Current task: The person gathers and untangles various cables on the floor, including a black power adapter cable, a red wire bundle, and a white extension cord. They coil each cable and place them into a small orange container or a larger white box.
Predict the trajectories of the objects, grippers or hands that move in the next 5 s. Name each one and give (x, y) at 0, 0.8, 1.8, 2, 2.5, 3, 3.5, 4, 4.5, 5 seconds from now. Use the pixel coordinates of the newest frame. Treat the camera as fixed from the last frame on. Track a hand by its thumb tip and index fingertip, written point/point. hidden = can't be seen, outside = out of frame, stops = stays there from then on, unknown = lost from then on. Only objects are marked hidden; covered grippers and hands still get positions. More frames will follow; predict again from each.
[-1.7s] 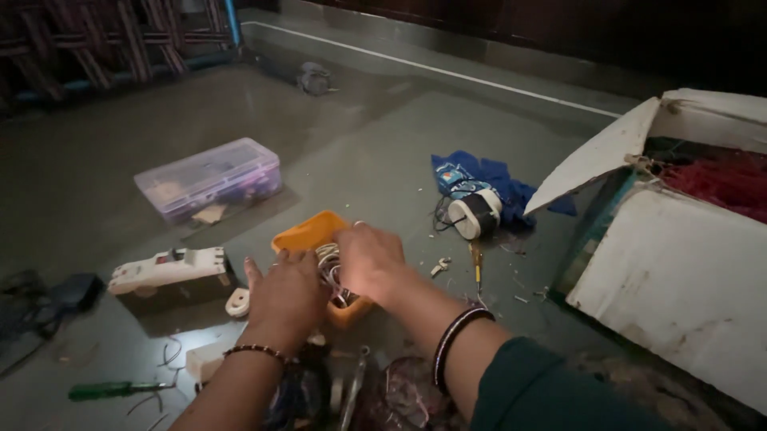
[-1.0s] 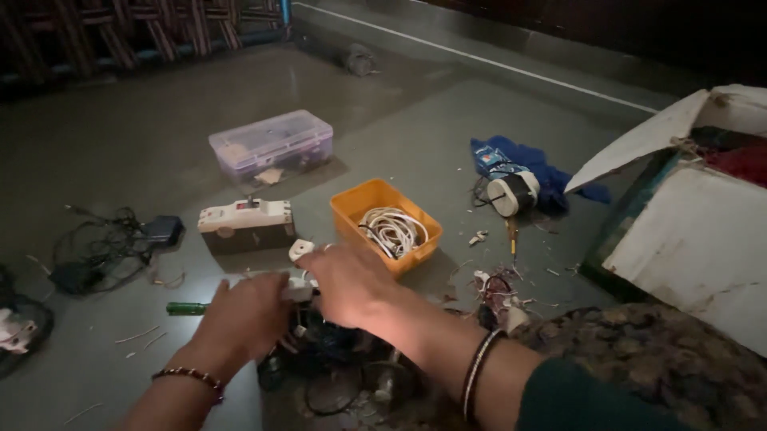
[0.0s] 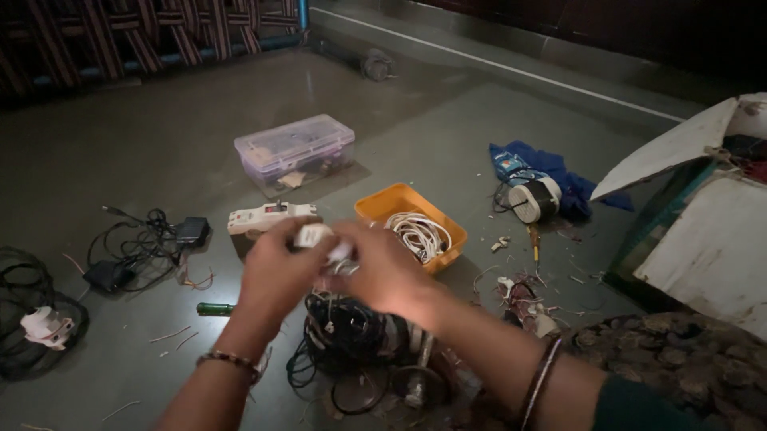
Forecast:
white charger plug: (321, 241) (344, 224) (335, 225) (384, 198) (405, 213) (415, 212) stops
blue and white wire: (350, 326) (350, 326) (350, 326) (350, 326) (350, 326) (350, 326) (355, 324) (358, 295) (336, 231) (330, 210)
long black twisted cable: hidden hidden hidden hidden hidden hidden (355, 330) (348, 289) (325, 213) (334, 190)
coiled black cable: (360, 333) (360, 333) (360, 333) (360, 333) (360, 333) (360, 333) (361, 343) (360, 305) (337, 232) (335, 210)
left hand: (333, 235)/(316, 226) (336, 237)/(323, 199) (308, 227)/(314, 219) (328, 237)/(326, 216) (407, 253)/(390, 214) (365, 293)/(348, 253) (350, 326)/(331, 291) (332, 270)/(337, 249) (276, 203)/(286, 201) (253, 191)/(282, 201)
right hand: (317, 285)/(323, 242) (343, 252)/(347, 201) (347, 226)/(341, 217) (393, 201)/(400, 192) (404, 220)/(398, 210) (374, 259)/(371, 238) (375, 344)/(368, 298) (359, 290)/(358, 271) (352, 220)/(366, 182) (383, 155)/(370, 171)

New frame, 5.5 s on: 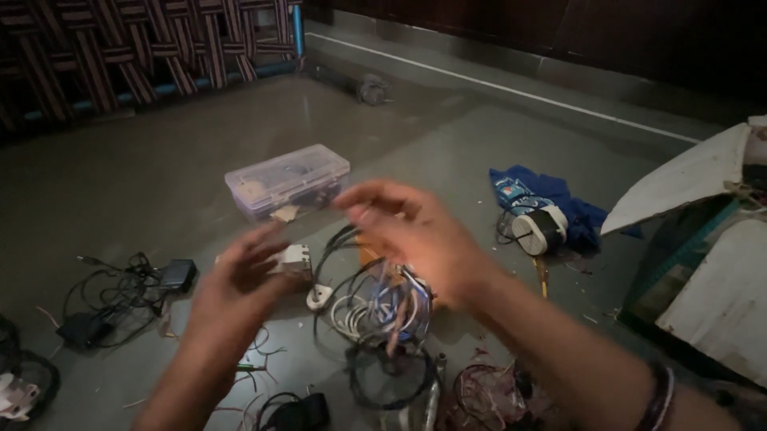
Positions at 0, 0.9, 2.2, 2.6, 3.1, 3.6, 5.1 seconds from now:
blue and white wire: (389, 299) (292, 274) (247, 346) (254, 404) (240, 403) (257, 376) hidden
long black twisted cable: (342, 251) (244, 256) (442, 158) (342, 229) (322, 174) (335, 207) (437, 225)
coiled black cable: (392, 374) (367, 408) stops
left hand: (290, 271)/(279, 230) (152, 245)/(153, 220) (256, 263)/(252, 290) (301, 255)/(291, 256) (269, 240)/(261, 256) (283, 232)/(295, 251) (335, 290)/(338, 260)
right hand: (356, 212)/(339, 211) (394, 228)/(411, 222) (538, 136)/(544, 162) (409, 252)/(437, 197) (416, 143)/(403, 153) (360, 216)/(340, 155) (300, 265)/(314, 253)

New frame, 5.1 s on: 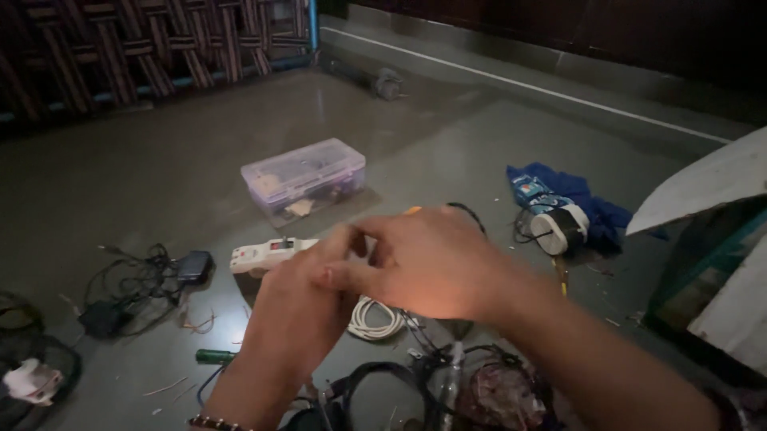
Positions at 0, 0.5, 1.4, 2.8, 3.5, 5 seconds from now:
blue and white wire: hidden (271, 373) (357, 304) (376, 268) (347, 184) (311, 232)
long black twisted cable: (461, 215) (346, 196) (482, 299) (483, 348) stops
left hand: (352, 279)/(355, 250) (337, 250)/(333, 240) (343, 257)/(345, 245) (348, 255)/(354, 210) (294, 240)/(286, 208) (267, 204)/(281, 237)
right hand: (322, 252)/(333, 242) (380, 193)/(372, 211) (333, 240)/(328, 190) (355, 208)/(357, 211) (477, 108)/(464, 126) (345, 235)/(358, 232)

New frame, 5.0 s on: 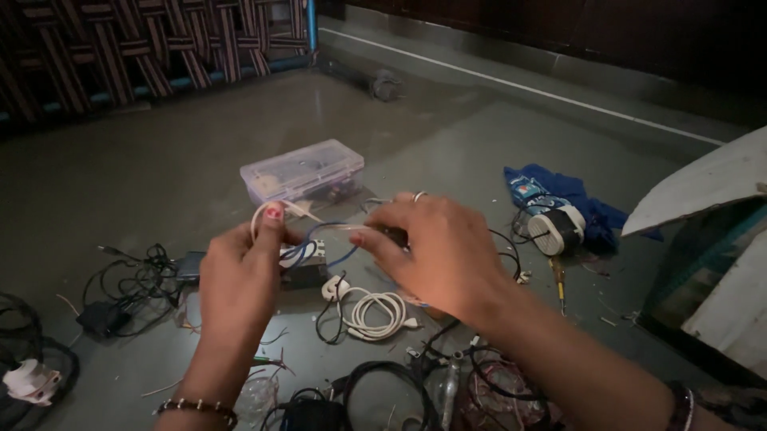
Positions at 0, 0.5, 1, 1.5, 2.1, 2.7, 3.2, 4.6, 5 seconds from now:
blue and white wire: (321, 237) (305, 203) (356, 216) (372, 232) (414, 168) (453, 201) (369, 220) (390, 194) (338, 223)
left hand: (277, 210)/(291, 242) (203, 239)/(227, 236) (273, 228)/(264, 267) (276, 271)/(249, 215) (327, 232)/(317, 235) (338, 249)/(322, 250) (359, 250)/(349, 250) (327, 247)/(337, 272) (319, 237)/(326, 228)
right hand: (357, 241)/(369, 237) (370, 208)/(405, 209) (455, 168)/(480, 167) (428, 179)/(447, 183) (536, 90)/(529, 131) (305, 267)/(317, 199) (388, 199)/(414, 211) (462, 183)/(468, 178) (373, 237)/(355, 216)

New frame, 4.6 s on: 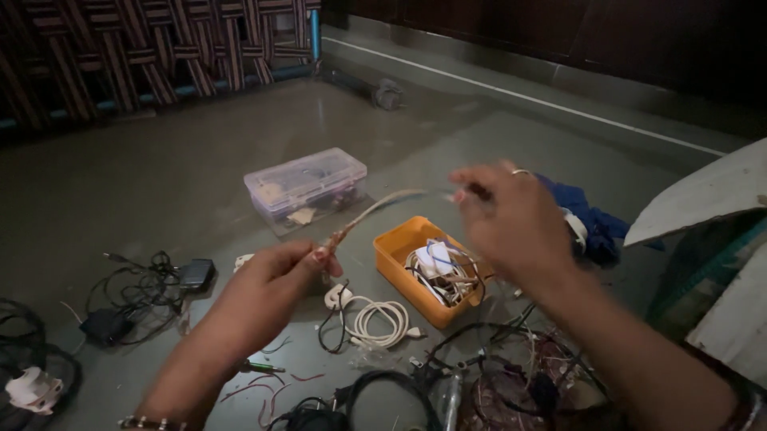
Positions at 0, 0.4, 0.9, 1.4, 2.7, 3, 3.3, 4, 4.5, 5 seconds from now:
blue and white wire: (389, 200) (337, 230) (327, 306) (254, 355) (353, 351) (362, 338) (346, 341) (289, 346) (274, 328) (295, 363)
left hand: (327, 253)/(336, 278) (319, 244)/(326, 234) (287, 250)/(362, 230) outside/(77, 234) (337, 350)/(327, 369) (339, 347)/(354, 392) (337, 329)/(362, 361) (249, 303)/(299, 275) (284, 312)/(316, 325) (262, 315)/(305, 319)
right hand: (461, 190)/(467, 185) (372, 244)/(354, 222) (337, 325)/(322, 278) (398, 381)/(391, 376) (376, 358)/(357, 341) (365, 368)/(353, 320) (358, 375)/(330, 298) (331, 384)/(332, 371) (315, 392)/(317, 357) outside/(334, 386)

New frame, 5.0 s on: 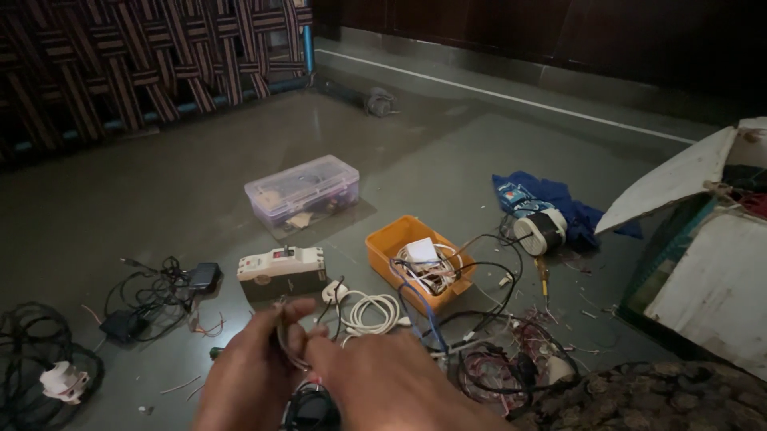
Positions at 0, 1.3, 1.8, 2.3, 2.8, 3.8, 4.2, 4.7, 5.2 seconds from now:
blue and white wire: (297, 347) (315, 301) (311, 299) (315, 319) (313, 350) (350, 346) (348, 377) (300, 313) (228, 302)
left hand: (267, 308)/(305, 311) (243, 302)/(279, 305) (256, 297)/(282, 309) (272, 305)/(306, 321) (296, 300)/(293, 286) (288, 293)/(326, 313) (302, 308)/(321, 363) (224, 280)/(270, 284) (107, 293)/(170, 259)
right hand: (337, 402)/(331, 363) (339, 347)/(311, 327) (313, 375)/(323, 366) (332, 413)/(321, 407) (351, 408)/(342, 396) (356, 285)/(347, 320) (333, 330)/(338, 324) (339, 323)/(370, 316) (385, 286)/(400, 279)

